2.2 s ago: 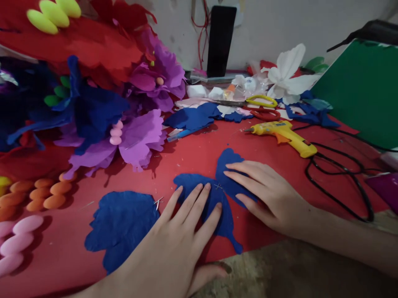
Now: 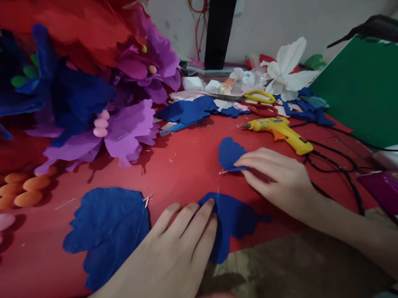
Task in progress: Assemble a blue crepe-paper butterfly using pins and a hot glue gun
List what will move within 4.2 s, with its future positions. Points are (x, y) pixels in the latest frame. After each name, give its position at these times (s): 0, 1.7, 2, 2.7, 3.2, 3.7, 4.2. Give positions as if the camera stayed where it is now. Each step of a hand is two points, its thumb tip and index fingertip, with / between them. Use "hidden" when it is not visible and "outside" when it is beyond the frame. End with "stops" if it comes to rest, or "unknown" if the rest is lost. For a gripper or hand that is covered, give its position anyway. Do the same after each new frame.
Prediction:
blue crepe-paper butterfly wing: (227, 220) (224, 233) (224, 233) (222, 222) (222, 222) (224, 220) (225, 220)
blue crepe-paper butterfly wing: (235, 156) (212, 170) stops
left hand: outside/(217, 218) (212, 228)/(217, 224) (211, 230)/(222, 211) (210, 225)/(211, 191) (209, 226)/(208, 193) (206, 221)/(207, 183) (209, 222)/(206, 205)
right hand: (244, 164)/(234, 168) (246, 194)/(230, 191) (243, 189)/(230, 185) (237, 187)/(228, 187) (236, 186)/(227, 190) (239, 184)/(229, 186) (237, 185)/(228, 185)

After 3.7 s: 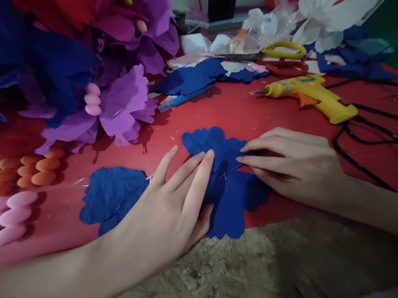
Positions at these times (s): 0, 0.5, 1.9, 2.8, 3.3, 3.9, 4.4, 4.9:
blue crepe-paper butterfly wing: (231, 199) (232, 198) (226, 208) stops
left hand: (211, 199)/(212, 160) (213, 201)/(212, 184) (220, 225)/(240, 188) (223, 231)/(239, 194) (224, 231)/(238, 195) (228, 228)/(242, 193) (224, 228)/(241, 194) (224, 229)/(242, 189)
right hand: (250, 160)/(238, 163) (248, 161)/(237, 163) (257, 165)/(239, 163) (244, 192)/(227, 178) (242, 203)/(227, 183) (242, 200)/(225, 183) (243, 195)/(225, 183) (245, 194)/(225, 184)

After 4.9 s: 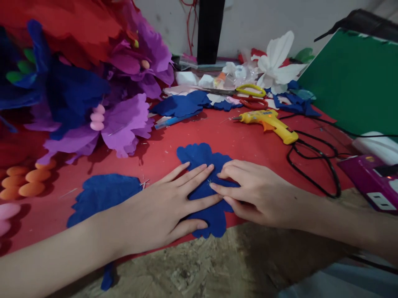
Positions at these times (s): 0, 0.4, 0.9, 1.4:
right hand: (225, 196)/(211, 191) (232, 197)/(216, 192) (275, 127)/(277, 121) (269, 122)/(273, 118)

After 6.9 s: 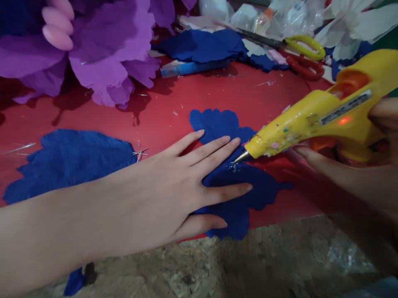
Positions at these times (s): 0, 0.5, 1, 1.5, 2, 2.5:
yellow hot glue gun: hidden hidden (320, 120) (304, 122) (338, 93) (332, 88)
left hand: (232, 221)/(252, 187) (232, 224)/(251, 189) (235, 224)/(250, 187) (231, 224)/(250, 190) (224, 225)/(246, 188) (223, 225)/(247, 188)

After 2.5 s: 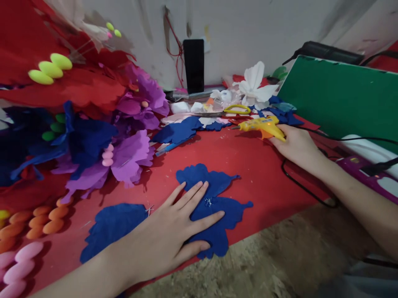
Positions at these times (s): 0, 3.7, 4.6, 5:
blue crepe-paper butterfly wing: (115, 228) (230, 249) (220, 235) (217, 233)
left hand: (210, 247)/(224, 215) (196, 262)/(212, 261) (180, 236)/(199, 229) (178, 231)/(198, 224)
right hand: (264, 136)/(268, 132) (235, 237)/(233, 242) (227, 207)/(231, 211) (226, 203)/(227, 208)

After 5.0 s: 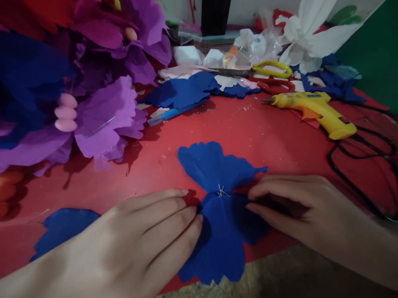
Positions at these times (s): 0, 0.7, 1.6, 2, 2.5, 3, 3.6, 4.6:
blue crepe-paper butterfly wing: (216, 167) (216, 167) (216, 167) (216, 167) (215, 162) (235, 179) (233, 184) (233, 179)
blue crepe-paper butterfly wing: (223, 232) (219, 229) (228, 224) (227, 226) (226, 223) (192, 210) stops
left hand: (175, 248)/(204, 230) (178, 241)/(201, 230) (196, 270)/(228, 239) (203, 277)/(232, 224) outside/(237, 224) (195, 282)/(208, 207) outside/(215, 202) outside/(213, 207)
right hand: (246, 204)/(247, 212) (246, 201)/(244, 209) (246, 201)/(247, 206) (247, 198)/(248, 200) (254, 186)/(234, 175) (255, 214)/(229, 204) (245, 207)/(223, 190) (243, 227)/(217, 210)

